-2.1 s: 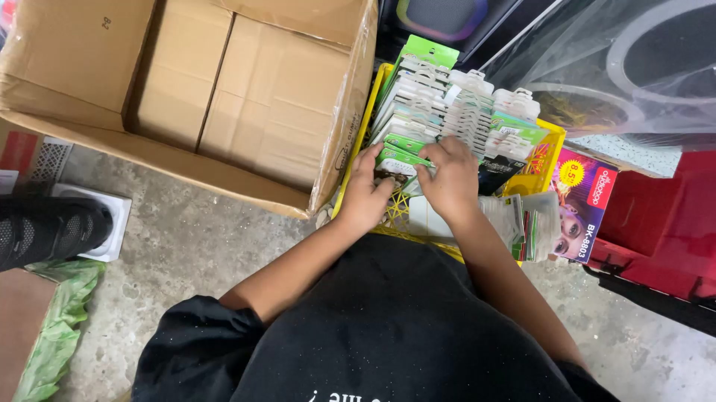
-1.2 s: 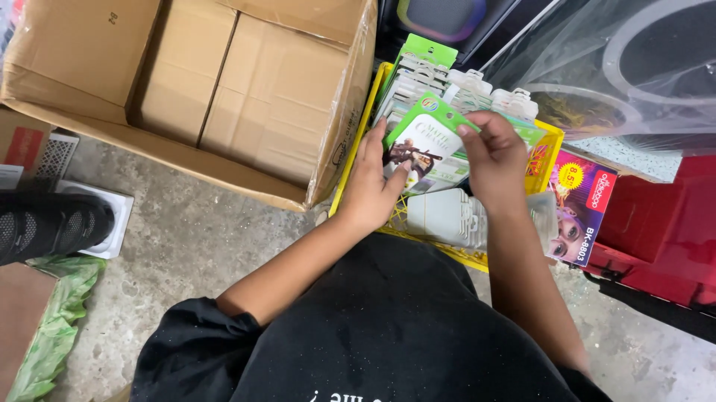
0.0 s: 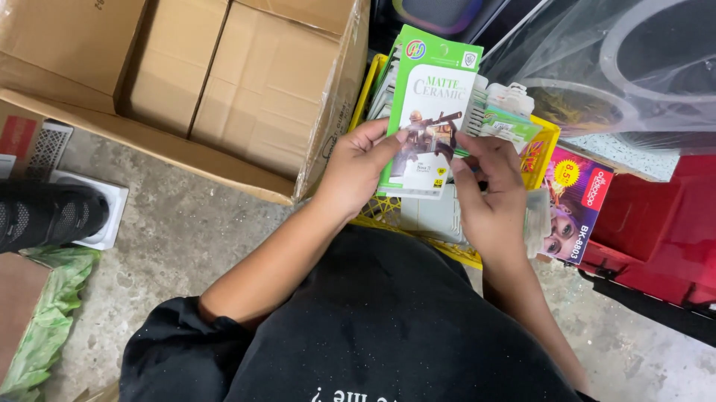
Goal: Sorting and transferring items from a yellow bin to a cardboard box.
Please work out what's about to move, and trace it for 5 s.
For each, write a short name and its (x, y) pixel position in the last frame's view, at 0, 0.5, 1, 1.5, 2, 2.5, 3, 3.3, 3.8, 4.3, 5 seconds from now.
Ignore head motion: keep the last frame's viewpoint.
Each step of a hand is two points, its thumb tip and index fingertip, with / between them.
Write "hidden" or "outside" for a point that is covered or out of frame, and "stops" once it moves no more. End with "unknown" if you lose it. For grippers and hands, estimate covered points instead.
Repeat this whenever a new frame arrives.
green Matte Ceramic screen protector pack: (428, 114) (462, 115) (497, 110) (465, 100) (434, 75) outside outside (381, 19) (371, 34) (372, 37) (364, 33)
left hand: (403, 136)/(416, 122) (429, 155)/(441, 129) (430, 157)/(434, 124) (464, 178)/(450, 120) (403, 135)/(414, 123) (337, 49)/(340, 28) (343, 17)/(340, 13) (352, 34)/(350, 33) (350, 43)/(351, 39) (353, 49)/(357, 46) (334, 41)/(332, 27)
right hand: (460, 164)/(459, 138) (430, 174)/(437, 142) (475, 165)/(474, 145) (461, 170)/(458, 134) (442, 138)/(441, 104) (396, 17)/outside outside (391, 2)/outside (391, 7)/outside (392, 8)/outside (384, 4)/outside

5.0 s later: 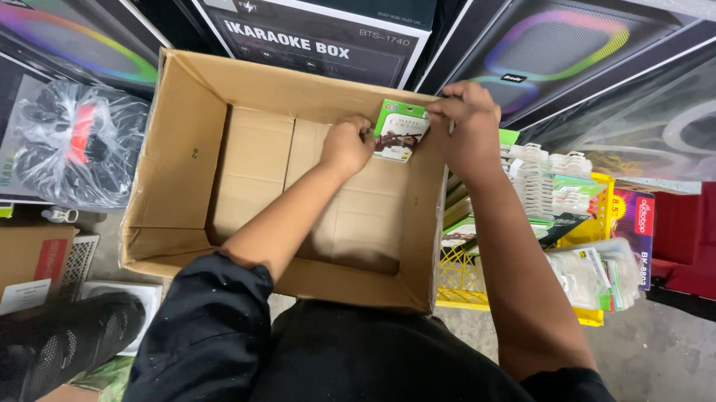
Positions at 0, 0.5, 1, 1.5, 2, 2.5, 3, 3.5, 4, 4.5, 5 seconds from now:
green Matte Ceramic screen protector pack: (399, 131) (388, 117) stops
green Matte Ceramic screen protector pack: hidden (495, 228) (488, 231) (471, 230) (469, 237) (491, 234) (526, 236) (524, 213) (552, 216) (575, 229) (555, 223)
left hand: (374, 140)/(370, 128) (407, 155)/(404, 138) (478, 253)/(467, 223) (452, 238)/(422, 209) (462, 243)/(428, 211) (478, 248)/(455, 208) (492, 240)/(497, 229) (498, 240)/(499, 224) (536, 267)/(537, 237) (522, 246)/(529, 226) (520, 242)/(516, 235)
right hand: (433, 119)/(432, 108) (495, 134)/(495, 127) (496, 211)/(494, 207) (464, 242)/(467, 223) (464, 240)/(465, 221) (505, 226)/(500, 220) (547, 224)/(539, 219) (533, 237)/(535, 215) (540, 231)/(530, 220) (570, 227)/(560, 212) (554, 220)/(552, 205)

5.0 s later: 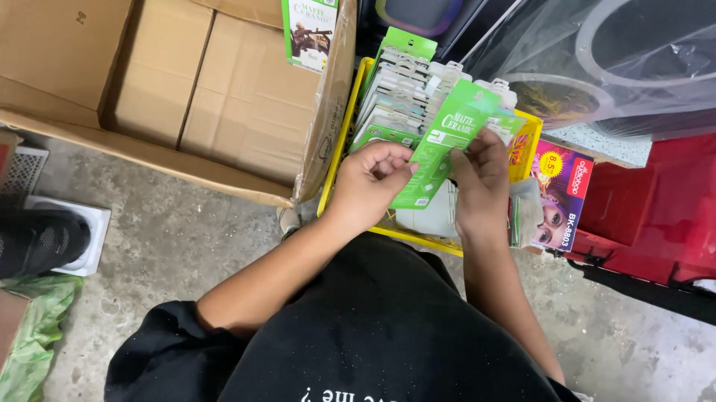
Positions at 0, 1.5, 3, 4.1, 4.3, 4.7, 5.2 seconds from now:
green Matte Ceramic screen protector pack: (445, 145) (294, 6) (298, 44) (302, 41) (306, 24) stops
green Matte Ceramic screen protector pack: hidden hidden hidden hidden hidden (335, 123) (389, 143)
left hand: (416, 169)/(413, 161) outside (268, 40)/(267, 38) (268, 36)/(266, 32) (251, 31)/(250, 29) (286, 81)/(295, 58) (392, 180)/(378, 139)
right hand: (459, 150)/(461, 133) (303, 7)/outside (308, 22)/(312, 12) (313, 12)/(312, 1) (325, 5)/outside (418, 92)/(420, 81) (419, 146)/(424, 135)

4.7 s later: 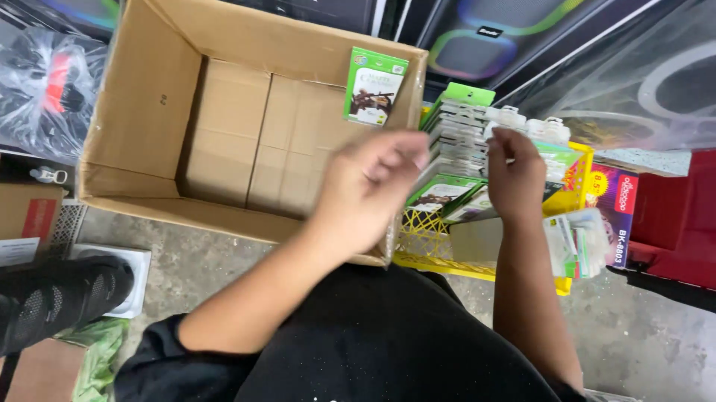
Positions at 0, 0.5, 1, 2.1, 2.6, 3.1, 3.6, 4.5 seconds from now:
green Matte Ceramic screen protector pack: (470, 203) (496, 207) (505, 215) (537, 207) (535, 195) (557, 191) (555, 192) (550, 169)
left hand: (420, 166)/(426, 145) (465, 222)/(447, 183) (442, 206)/(420, 172) (479, 214)/(480, 197) (484, 206)/(487, 192) (506, 228)/(511, 194) (487, 209)/(469, 171) (493, 207)/(496, 191)
right hand: (495, 143)/(495, 132) (489, 188)/(493, 178) (479, 195)/(488, 184) (544, 171)/(556, 170) (525, 198)/(522, 186) (511, 204)/(508, 179) (545, 188)/(535, 185) (540, 189)/(538, 168)

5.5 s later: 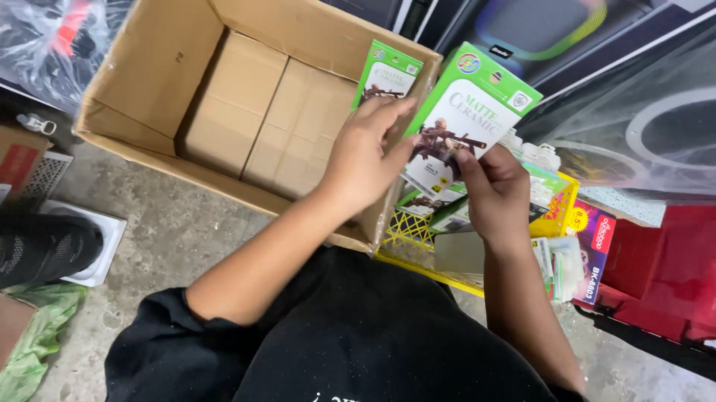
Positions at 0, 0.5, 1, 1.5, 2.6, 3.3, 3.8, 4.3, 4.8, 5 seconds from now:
green Matte Ceramic screen protector pack: (464, 121) (389, 76) (358, 84) (360, 91) (376, 79) stops
green Matte Ceramic screen protector pack: hidden hidden hidden hidden hidden (453, 201) (457, 208) (469, 216) (498, 209) (504, 208)
left hand: (414, 137)/(413, 99) (341, 83)/(347, 72) (327, 82)/(332, 76) (331, 90)/(333, 87) (333, 83)/(331, 82) (450, 178)/(454, 153) (420, 205)/(404, 167) (414, 209)/(403, 176) (437, 203)/(445, 196) (440, 203)/(449, 200)
right hand: (463, 153)/(457, 144) (414, 70)/(430, 33) (376, 55)/(378, 44) (379, 66)/(380, 71) (405, 68)/(411, 70) (464, 163)/(466, 159) (457, 185)/(460, 180) (458, 198)/(460, 193) (523, 171)/(522, 167) (533, 169)/(532, 163)

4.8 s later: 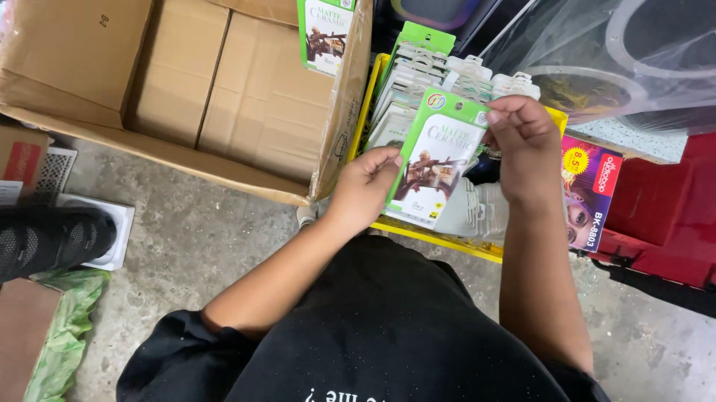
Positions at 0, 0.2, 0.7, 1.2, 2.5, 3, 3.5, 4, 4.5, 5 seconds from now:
green Matte Ceramic screen protector pack: (436, 160) (438, 158) (425, 132) (446, 116) (484, 138) (419, 73) (319, 7) outside outside (232, 15)
left hand: (399, 162)/(409, 153) (401, 161)/(412, 157) (389, 142)/(402, 139) (417, 163)/(421, 147) (419, 188)/(432, 177) (394, 162)/(400, 137) (361, 151)/(368, 113) (247, 37)/outside (270, 33)/(271, 23) (289, 58)/(290, 54)
right hand: (490, 113)/(488, 108) (498, 109)/(496, 103) (486, 139)/(482, 127) (433, 169)/(456, 125) (549, 162)/(468, 113) (525, 120)/(495, 124) (425, 80)/(430, 58) (347, 36)/(342, 20) (337, 7)/outside (327, 37)/(322, 15)

